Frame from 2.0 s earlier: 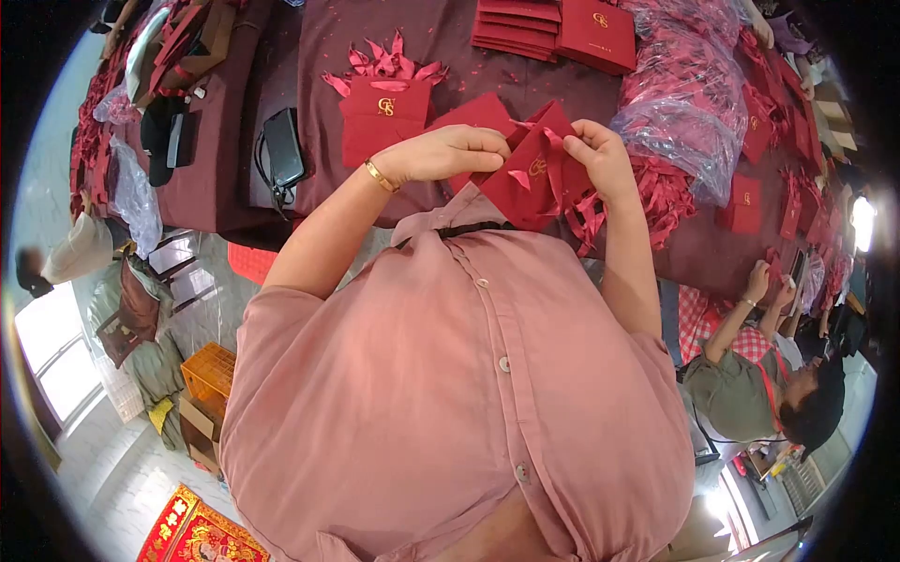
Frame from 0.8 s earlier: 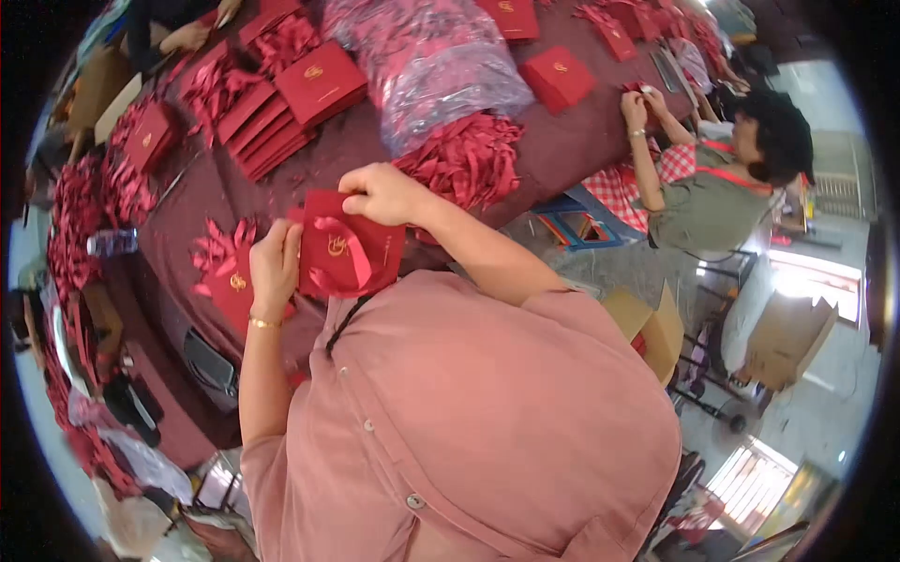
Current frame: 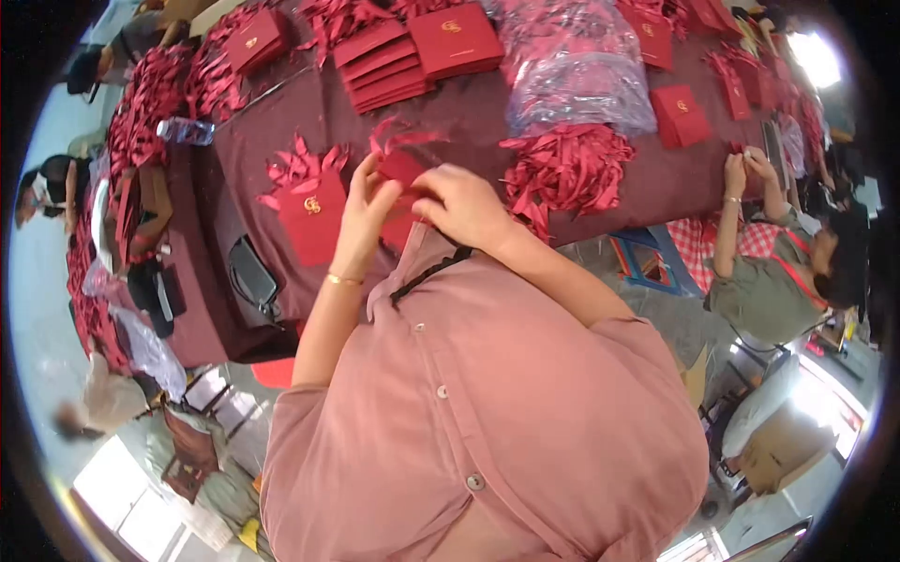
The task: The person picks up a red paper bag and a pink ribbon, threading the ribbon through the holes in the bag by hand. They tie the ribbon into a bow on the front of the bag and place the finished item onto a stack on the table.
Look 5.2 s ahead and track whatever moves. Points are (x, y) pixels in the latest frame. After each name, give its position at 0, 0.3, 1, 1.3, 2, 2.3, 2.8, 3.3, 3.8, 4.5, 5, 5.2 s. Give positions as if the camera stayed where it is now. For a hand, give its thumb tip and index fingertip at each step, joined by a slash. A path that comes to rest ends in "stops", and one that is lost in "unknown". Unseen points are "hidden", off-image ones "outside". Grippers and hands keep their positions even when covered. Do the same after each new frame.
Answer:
red paper bag with gold logo: (402, 190) (412, 213) (413, 216) (403, 201) (423, 223) (424, 230) (423, 230) (423, 234) (429, 228) (416, 207) stops
pink satin ribbon: (399, 139) (392, 155) (399, 171) (382, 136) (396, 149) (401, 159) (400, 152) (397, 160) (403, 159) (390, 155) (391, 147) (393, 147)
pink satin ribbon: hidden hidden (482, 166) (435, 167) (426, 186) (412, 195) hidden hidden hidden (416, 175) (441, 156) (461, 155)
left hand: (389, 181)/(379, 157) (378, 214)/(365, 193) (378, 209)/(374, 205) (363, 182)/(362, 179) (383, 198)/(384, 192) (393, 207)/(393, 197) unknown
right hand: (420, 204)/(420, 185) (470, 172)/(474, 170) (467, 167)/(467, 162) (419, 170)/(416, 163) (405, 191)/(404, 182) (407, 198)/(410, 192) (409, 199)/(405, 181) (411, 201)/(407, 184) (405, 186)/(405, 177) (471, 142)/(477, 137) (491, 165)/(497, 158) (493, 139)/(487, 138)

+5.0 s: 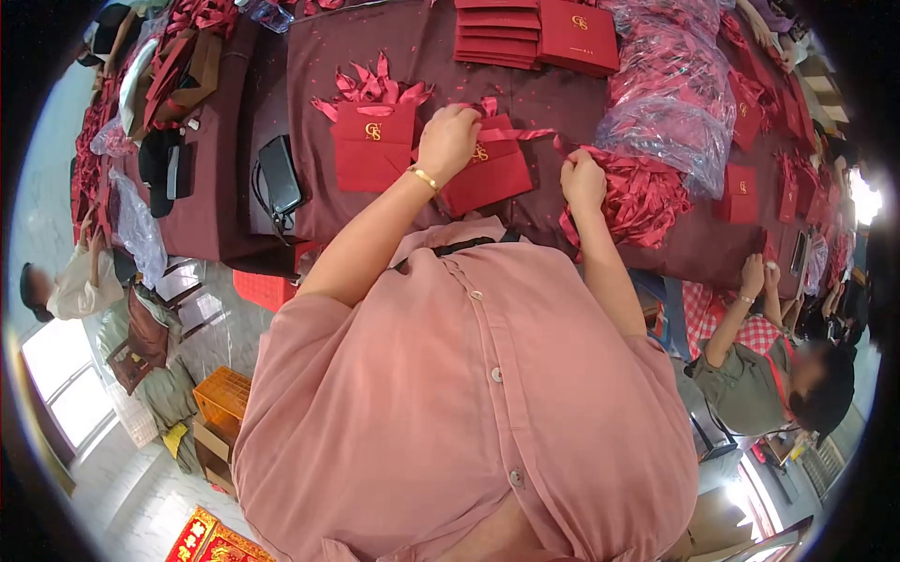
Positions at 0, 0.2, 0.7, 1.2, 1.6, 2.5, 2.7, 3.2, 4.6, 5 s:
red paper bag with gold logo: (488, 169) (489, 169) (502, 163) (510, 154) (511, 167) (514, 181) (511, 184) (523, 186) (539, 186) (541, 184)
pink satin ribbon: (488, 105) (488, 107) (486, 110) (494, 100) (498, 101) (508, 109) (504, 111) (493, 112) (507, 121) (505, 120)
pink satin ribbon: (523, 135) (548, 143) (514, 143) (535, 135) (522, 151) (514, 175) (508, 178) (532, 161) (547, 150) (548, 149)
left hand: (477, 126)/(476, 116) (483, 131)/(478, 118) (485, 139)/(484, 132) (488, 128)/(489, 124) (497, 129)/(499, 124) (511, 142)/(511, 133) (511, 145)/(511, 135) (496, 139)/(505, 128) (483, 179)/(488, 166) (488, 190)/(496, 184)
right hand: (567, 164)/(574, 160) (584, 142)/(578, 139) (547, 145)/(541, 136) (589, 128)/(588, 118) (551, 132)/(552, 120) (536, 144)/(540, 140) (529, 145)/(534, 142) (568, 136)/(554, 134) (586, 173)/(583, 143) (575, 169)/(576, 142)

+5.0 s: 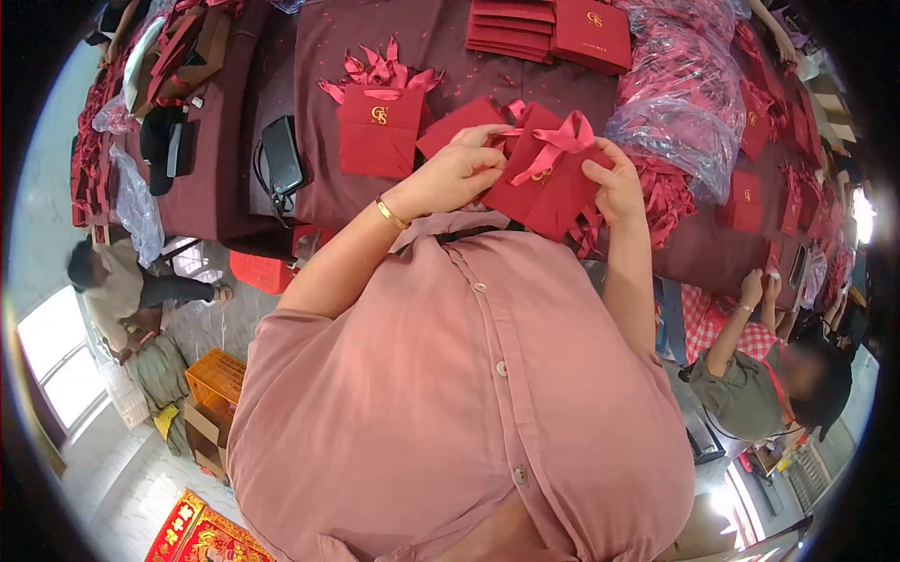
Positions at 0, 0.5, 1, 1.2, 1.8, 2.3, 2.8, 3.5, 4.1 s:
red paper bag with gold logo: (548, 176) (548, 177) (545, 179) (546, 176) (483, 144) (492, 147) (396, 122) (372, 126) (377, 130)
red paper bag with gold logo: (464, 124) (464, 124) (464, 124) (464, 124) (464, 124) (464, 124) (464, 124) (464, 124) (513, 163)
pink satin ribbon: (515, 110) (513, 115) (514, 112) (524, 113) (489, 77) (495, 80) (386, 57) (377, 77) hidden
pink satin ribbon: (557, 142) (536, 158) (506, 146) (497, 126) (467, 104) (474, 111) (383, 77) (371, 96) (371, 96)
left hand: (495, 179)/(504, 173) (485, 138)/(486, 133) (475, 115)/(472, 118) (440, 97)/(439, 103) (420, 117)/(402, 97) (454, 136)/(438, 118) (351, 86)/(353, 77) (461, 154)/(437, 116) (489, 155)/(487, 128)
right hand: (584, 164)/(586, 136) (582, 166)/(580, 139) (588, 168)/(586, 141) (590, 171)/(588, 144) (573, 174)/(584, 166) (576, 172)/(583, 173) (586, 160)/(587, 162) (580, 165)/(576, 159) (574, 158)/(574, 153)

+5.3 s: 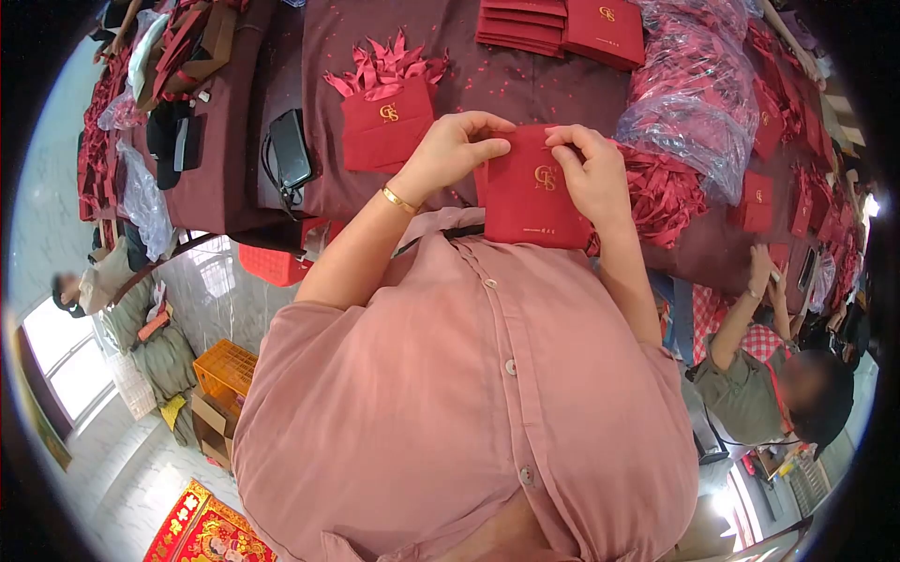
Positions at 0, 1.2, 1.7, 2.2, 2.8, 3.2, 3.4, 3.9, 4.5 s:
red paper bag with gold logo: (534, 188) (523, 219) (508, 220) (505, 171) (506, 177) (511, 166) (517, 161) (526, 164) (520, 173)
pink satin ribbon: (574, 152) (550, 160) (532, 157) (527, 134) (530, 145) (565, 135) (575, 143) (562, 175) (556, 184)
left hand: (506, 144)/(511, 128) (503, 147)/(503, 141) (504, 148)/(502, 139) (474, 128)/(474, 125) (473, 136)/(474, 134) (476, 133)/(474, 127) (479, 130)/(478, 123) (516, 142)/(516, 128) (518, 156)/(517, 134)
right hand: (559, 145)/(556, 138) (534, 153)/(537, 146) (529, 151)/(536, 155) (570, 123)/(582, 111) (574, 122)/(557, 134) (637, 117)/(622, 104) (650, 123)/(634, 111) (624, 138)/(607, 137) (599, 145)/(584, 145)

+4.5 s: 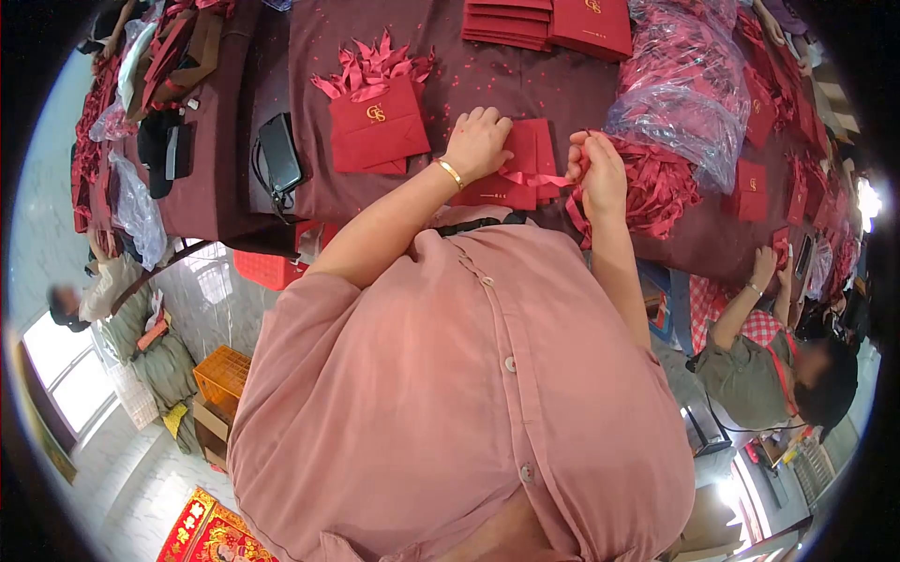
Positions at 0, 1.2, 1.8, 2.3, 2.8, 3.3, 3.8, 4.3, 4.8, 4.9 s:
red paper bag with gold logo: (503, 169) (521, 161) (519, 169) (520, 169) (520, 166) (524, 170) (524, 157) (532, 170) (546, 162) (545, 165)
pink satin ribbon: (546, 178) (528, 175) (525, 175) (538, 134) (541, 131) (525, 187) (545, 142) (548, 182) (562, 166) (561, 165)
left hand: (507, 151)/(505, 130) (526, 126)/(526, 124) (532, 132)/(528, 123) (532, 133)/(529, 122) (529, 138)/(521, 116) (536, 147)/(538, 128) (517, 119)/(520, 104) (511, 131)/(521, 130) (503, 154)/(508, 147) (500, 161)/(507, 156)
right hand: (588, 138)/(573, 138) (562, 129)/(565, 131) (554, 134)/(558, 143) (552, 133)/(558, 142) (548, 131)/(546, 136) (548, 133)/(551, 139) (571, 121)/(563, 121) (563, 135)/(567, 139) (584, 135)/(590, 138) (578, 138)/(584, 140)

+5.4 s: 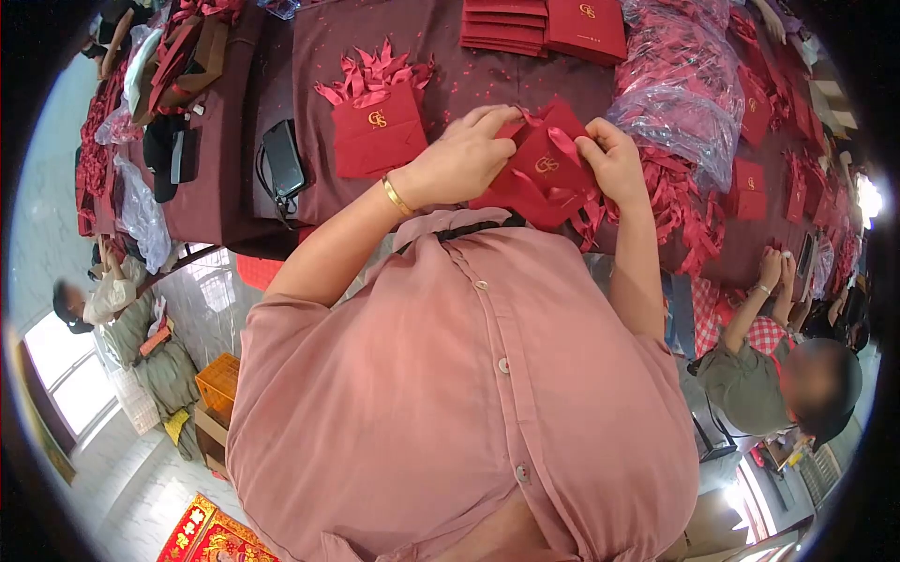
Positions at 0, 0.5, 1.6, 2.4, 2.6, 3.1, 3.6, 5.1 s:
red paper bag with gold logo: (543, 167) (541, 170) (505, 150) (511, 147) (528, 158) (526, 156) (532, 172) (501, 159)
pink satin ribbon: (557, 162) (551, 165) (489, 90) (495, 99) (502, 106) (516, 88) (521, 100) (498, 107)
pink satin ribbon: hidden hidden hidden (580, 191) (587, 164) (563, 135) (546, 141) (544, 140)
left hand: (504, 167)/(510, 157) (507, 107)/(505, 103) (469, 127)/(457, 110) (472, 133)/(466, 126) (484, 130)/(482, 127) (491, 112)/(494, 108) (501, 125)/(505, 120) (460, 130)/(464, 127)
right hand: (578, 139)/(586, 144) (576, 143)/(587, 148) (552, 154)/(561, 150) (590, 167)/(592, 169) (595, 144)/(598, 142) (543, 128)/(542, 121) (533, 137)/(536, 132) (599, 140)/(586, 137)

